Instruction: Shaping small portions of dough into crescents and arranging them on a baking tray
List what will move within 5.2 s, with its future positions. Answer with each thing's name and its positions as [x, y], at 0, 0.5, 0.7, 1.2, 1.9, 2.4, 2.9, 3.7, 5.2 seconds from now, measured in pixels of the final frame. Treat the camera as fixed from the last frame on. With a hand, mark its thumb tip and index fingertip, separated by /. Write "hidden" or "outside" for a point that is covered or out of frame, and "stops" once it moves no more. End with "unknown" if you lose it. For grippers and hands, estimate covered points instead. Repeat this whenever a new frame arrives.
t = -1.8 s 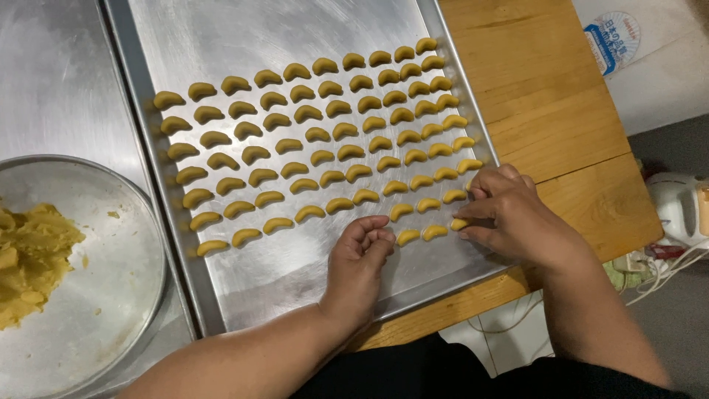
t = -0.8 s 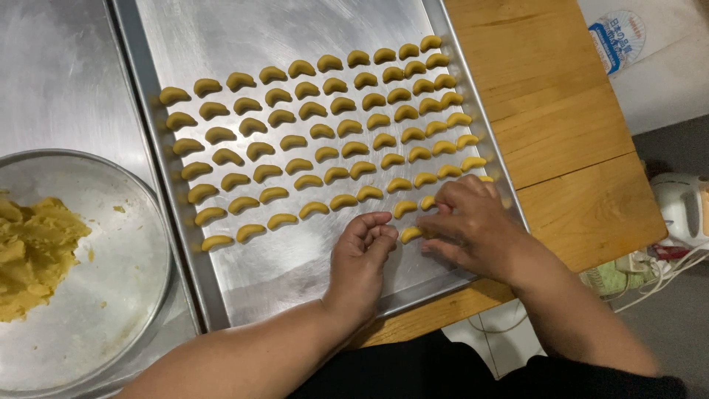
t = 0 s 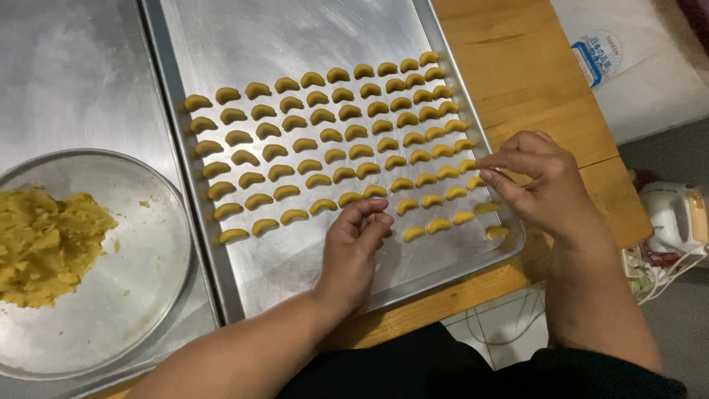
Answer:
small yellow dough piece: hidden hidden hidden hidden hidden hidden hidden [89, 253] [3, 300]
left hand: [386, 217]/[385, 202] [277, 225]/[280, 207] [275, 232]/[276, 216] [286, 240]/[287, 223] [207, 268]/[210, 246] outside outside outside/[24, 224] outside
right hand: [479, 173]/[477, 167] [411, 211]/[407, 202] [408, 219]/[403, 202] [457, 181]/[447, 175] [345, 208]/[325, 207] [127, 257]/[90, 211] [81, 239]/[86, 208] [89, 251]/[93, 247] [82, 241]/[65, 228]

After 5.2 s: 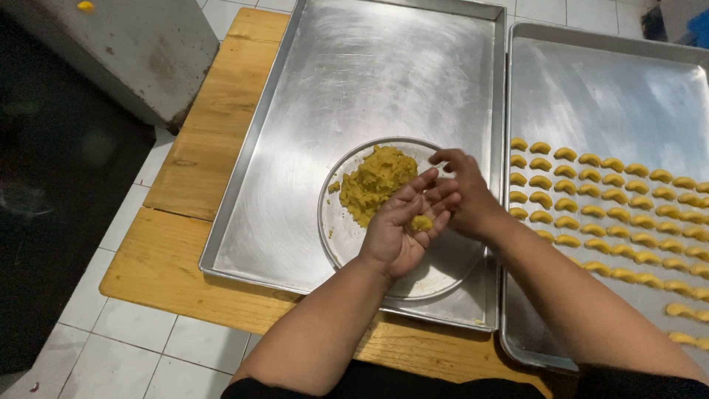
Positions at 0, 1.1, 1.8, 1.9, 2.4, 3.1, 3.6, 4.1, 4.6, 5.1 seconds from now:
left hand: [422, 199]/[435, 174] [461, 178]/[572, 210] [441, 188]/[518, 184] [436, 185]/[514, 179] [445, 184]/[524, 181] [471, 224]/[534, 186] [480, 226]/[529, 192] [477, 247]/[530, 190] [469, 218]/[509, 183] [458, 219]/[506, 187]
right hand: [436, 205]/[429, 192] [501, 230]/[544, 151] [438, 326]/[461, 217] [466, 300]/[486, 203] [465, 312]/[488, 213] [507, 250]/[543, 162] [512, 252]/[543, 165] [512, 255]/[552, 165] [519, 242]/[561, 159] [519, 231]/[562, 161]

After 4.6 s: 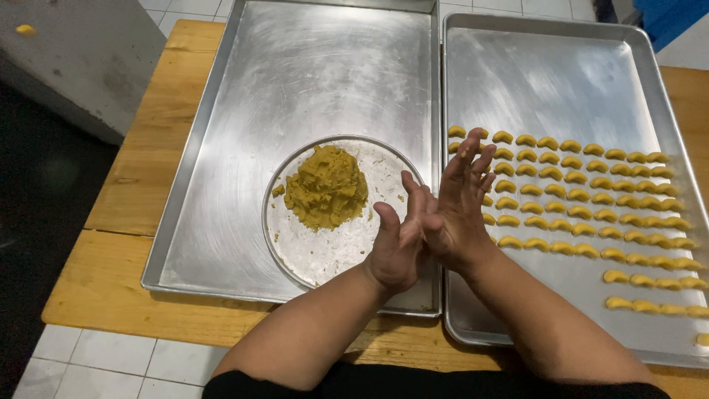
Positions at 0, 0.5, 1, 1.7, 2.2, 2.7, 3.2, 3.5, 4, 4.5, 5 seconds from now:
small yellow dough piece: hidden hidden hidden [409, 240] [446, 276] [609, 312] outside [690, 279] [659, 268] hidden hidden
left hand: [373, 206]/[423, 169] [370, 208]/[423, 173] [370, 213]/[423, 175] [354, 192]/[430, 175] [387, 207]/[418, 168] [498, 250]/[485, 209] [617, 262]/[606, 240] [599, 250]/[587, 244] [627, 259]/[594, 256] [549, 239]/[549, 227] [321, 178]/[319, 162]
right hand: [428, 225]/[466, 141] [428, 215]/[467, 144] [425, 198]/[470, 141] [426, 215]/[433, 185] [432, 255]/[431, 246] [508, 277]/[506, 270] [652, 285]/[663, 274] [612, 278]/[618, 269] [600, 279]/[603, 269] [588, 259]/[595, 253] [383, 201]/[371, 179]

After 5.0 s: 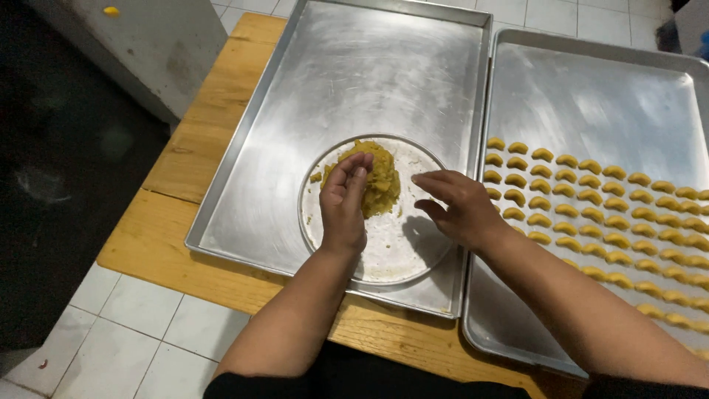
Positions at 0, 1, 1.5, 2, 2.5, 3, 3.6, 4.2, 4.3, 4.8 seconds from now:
small yellow dough piece: hidden [383, 201] [359, 204] [345, 198] [357, 201] hidden hidden hidden hidden hidden
left hand: [363, 170]/[362, 156] [355, 168]/[375, 155] [345, 162]/[383, 151] [309, 158]/[354, 145] [322, 161]/[369, 147] [316, 168]/[377, 154] [315, 173]/[386, 155] [331, 186]/[406, 162] [329, 173]/[408, 155] [339, 186]/[405, 164]
right hand: [418, 201]/[410, 178] [391, 203]/[383, 190] [396, 184]/[397, 174] [386, 182]/[383, 175] [366, 203]/[364, 198] [324, 259]/[316, 175] [347, 271]/[352, 180] [363, 230]/[390, 144] [341, 252]/[366, 153] [331, 275]/[336, 179]

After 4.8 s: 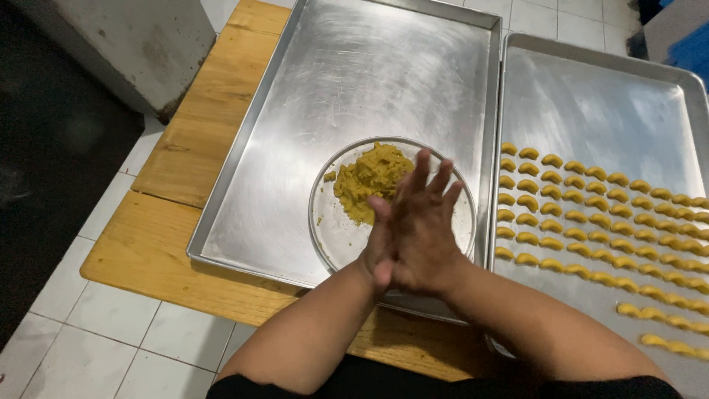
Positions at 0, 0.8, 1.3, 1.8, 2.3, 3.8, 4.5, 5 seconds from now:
small yellow dough piece: hidden hidden hidden [413, 226] [432, 249] [605, 295] stops
left hand: [364, 192]/[434, 169] [356, 203]/[417, 167] [353, 202]/[415, 164] [348, 198]/[423, 177] [372, 209]/[435, 177] [616, 277]/[596, 265] [605, 265]/[588, 244] [416, 178]/[413, 157]
right hand: [367, 290]/[376, 188] [417, 200]/[456, 134] [409, 225]/[454, 141] [413, 211]/[459, 131] [431, 257]/[436, 246] [617, 297]/[619, 292] [640, 270]/[648, 265] [457, 216]/[455, 200]

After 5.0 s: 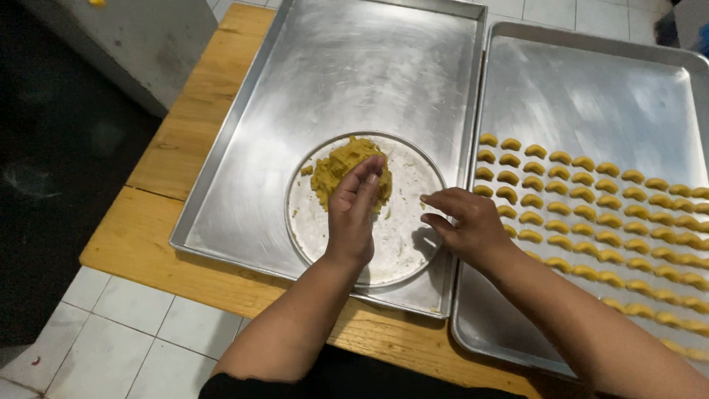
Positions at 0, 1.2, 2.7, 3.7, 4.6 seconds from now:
left hand: [375, 176]/[375, 156] [362, 176]/[394, 169] [330, 181]/[391, 163] [321, 188]/[395, 165] [335, 221]/[396, 161]
right hand: [424, 215]/[420, 199] [363, 220]/[364, 220] [349, 283]/[360, 197] [371, 256]/[395, 170] [374, 251]/[403, 168]

